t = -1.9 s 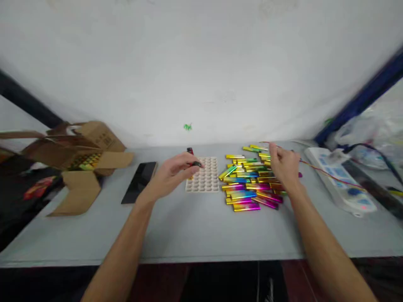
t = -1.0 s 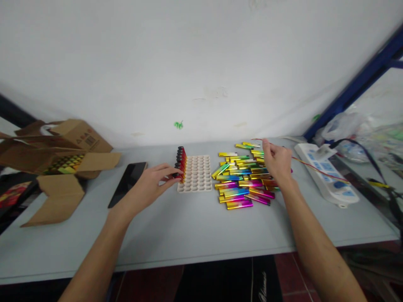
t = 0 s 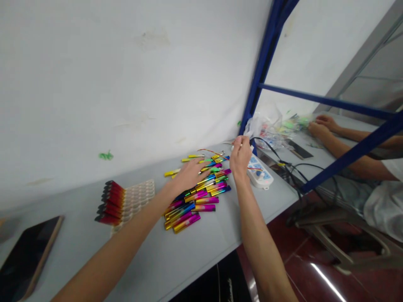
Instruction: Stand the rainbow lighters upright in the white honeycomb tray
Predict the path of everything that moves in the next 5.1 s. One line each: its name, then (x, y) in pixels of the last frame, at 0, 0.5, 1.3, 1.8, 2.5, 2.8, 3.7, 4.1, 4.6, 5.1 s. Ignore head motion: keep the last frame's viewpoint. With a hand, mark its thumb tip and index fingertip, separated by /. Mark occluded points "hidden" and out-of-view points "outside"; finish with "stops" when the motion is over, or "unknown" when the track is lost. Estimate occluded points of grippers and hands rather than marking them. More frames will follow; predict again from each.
red and gold lighter: hidden hidden hidden (200, 168) (137, 206) (122, 211) (137, 209) (106, 236) (103, 232) (108, 225)
left hand: (210, 171)/(211, 165) (198, 182)/(199, 177) (182, 180)/(185, 177) (203, 172)/(200, 173) (140, 191)/(145, 210) (138, 199)/(131, 219) (148, 200)/(144, 220) (113, 230)/(113, 237) (103, 238)/(104, 229) (107, 233)/(114, 219)
right hand: (241, 139)/(233, 142) (240, 138)/(231, 152) (217, 144)/(218, 150) (222, 142)/(221, 148) (190, 159)/(201, 175) (179, 169)/(189, 170) (180, 170)/(187, 174) (179, 167)/(195, 178) (177, 171)/(187, 171) (187, 162)/(192, 163)

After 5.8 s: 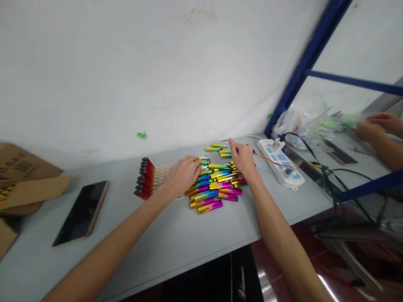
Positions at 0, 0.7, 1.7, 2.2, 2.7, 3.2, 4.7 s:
red and gold lighter: hidden (205, 157) (165, 182) (162, 190) (161, 190) (158, 189) (128, 207)
left hand: (201, 168)/(204, 164) (204, 158)/(206, 159) (166, 170)/(173, 183) (166, 179)/(164, 198) (162, 178)/(163, 196) (158, 174)/(164, 194) (123, 200)/(133, 201)
right hand: (228, 140)/(233, 156) (228, 141)/(227, 155) (214, 150)/(220, 155) (212, 151)/(217, 161) (212, 151)/(217, 162) (211, 151)/(218, 164) (210, 151)/(223, 168)

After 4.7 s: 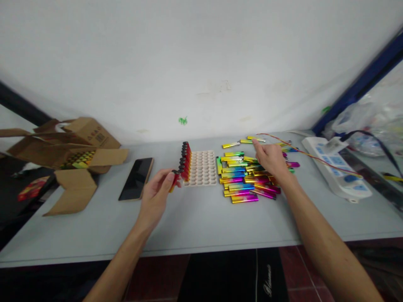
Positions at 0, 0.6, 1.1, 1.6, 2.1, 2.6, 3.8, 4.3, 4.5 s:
red and gold lighter: (175, 180) (181, 178) stops
gold and silver lighter: hidden hidden hidden hidden hidden (226, 153) (206, 169) (195, 139) (194, 141)
left hand: (173, 173)/(178, 176) (182, 181)/(181, 176) (185, 181)/(184, 175) (195, 175)/(197, 173) (231, 158)/(231, 158) (230, 157)/(230, 153) (209, 156)/(213, 171) (201, 132)/(199, 132) (198, 139)/(197, 137)
right hand: (252, 140)/(261, 160) (248, 144)/(252, 147) (259, 137)/(259, 149) (280, 129)/(276, 151) (261, 136)/(268, 140) (265, 134)/(266, 139) (254, 140)/(256, 148) (254, 139)/(261, 157) (258, 136)/(264, 157)

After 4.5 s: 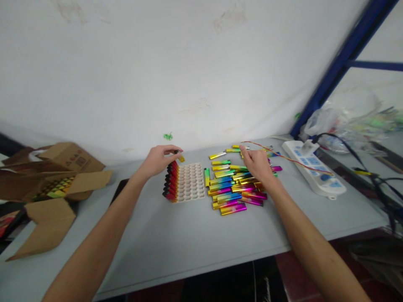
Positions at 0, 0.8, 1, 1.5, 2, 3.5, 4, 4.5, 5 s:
gold and silver lighter: hidden hidden hidden hidden hidden (198, 180) (198, 179) (199, 178) (181, 160)
left hand: (183, 155)/(182, 153) (180, 159)/(181, 159) (181, 161)/(182, 162) (213, 178)/(214, 177) (222, 168)/(223, 170) (200, 166)/(202, 185) (201, 172)/(201, 187) (198, 162)/(206, 173) (187, 161)/(188, 159)
right hand: (239, 147)/(248, 165) (243, 147)/(244, 148) (242, 147)/(243, 148) (250, 140)/(255, 158) (250, 141)/(254, 153) (240, 147)/(247, 161) (236, 151)/(239, 153) (237, 150)/(239, 153) (239, 148)/(243, 160)

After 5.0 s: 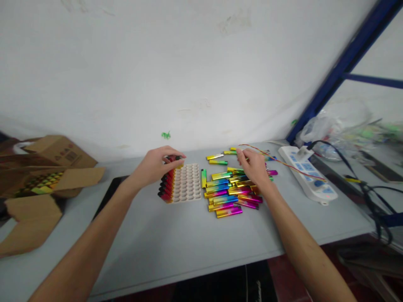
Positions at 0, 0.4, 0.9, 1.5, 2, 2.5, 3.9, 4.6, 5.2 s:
gold and silver lighter: (215, 156) (215, 156) (215, 156) (215, 156) (215, 156) (219, 155) (189, 180) (177, 164) (175, 167)
left hand: (184, 161)/(185, 159) (179, 163)/(179, 164) (180, 163)/(178, 165) (209, 176)/(209, 175) (226, 172)/(227, 172) (218, 156)/(217, 154) (191, 166)/(193, 184) (181, 160)/(182, 159) (181, 166)/(179, 167)
right hand: (237, 150)/(241, 163) (239, 149)/(248, 166) (243, 147)/(250, 166) (242, 148)/(246, 163) (251, 143)/(250, 163) (257, 142)/(259, 163) (237, 152)/(236, 157) (238, 151)/(248, 169) (235, 154)/(238, 158)

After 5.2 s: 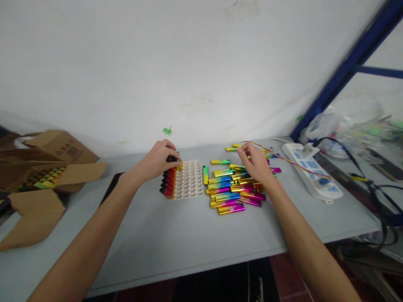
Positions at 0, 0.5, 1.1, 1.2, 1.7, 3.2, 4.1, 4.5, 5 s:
gold and silver lighter: (237, 145) (237, 145) (237, 145) (237, 145) (242, 147) (192, 176) (174, 168) (174, 166) hidden
left hand: (182, 163)/(181, 163) (185, 159)/(186, 156) (230, 158)/(230, 155) (234, 155)/(234, 151) (243, 149)/(244, 151) (188, 161)/(197, 176) (177, 167)/(179, 165) (178, 165)/(178, 167) (220, 159)/(219, 158)
right hand: (238, 150)/(241, 155) (251, 142)/(250, 155) (276, 134)/(271, 155) (276, 134)/(271, 150) (277, 134)/(271, 138) (243, 146)/(253, 164) (245, 145)/(246, 144) (259, 139)/(260, 139) (292, 132)/(283, 147)

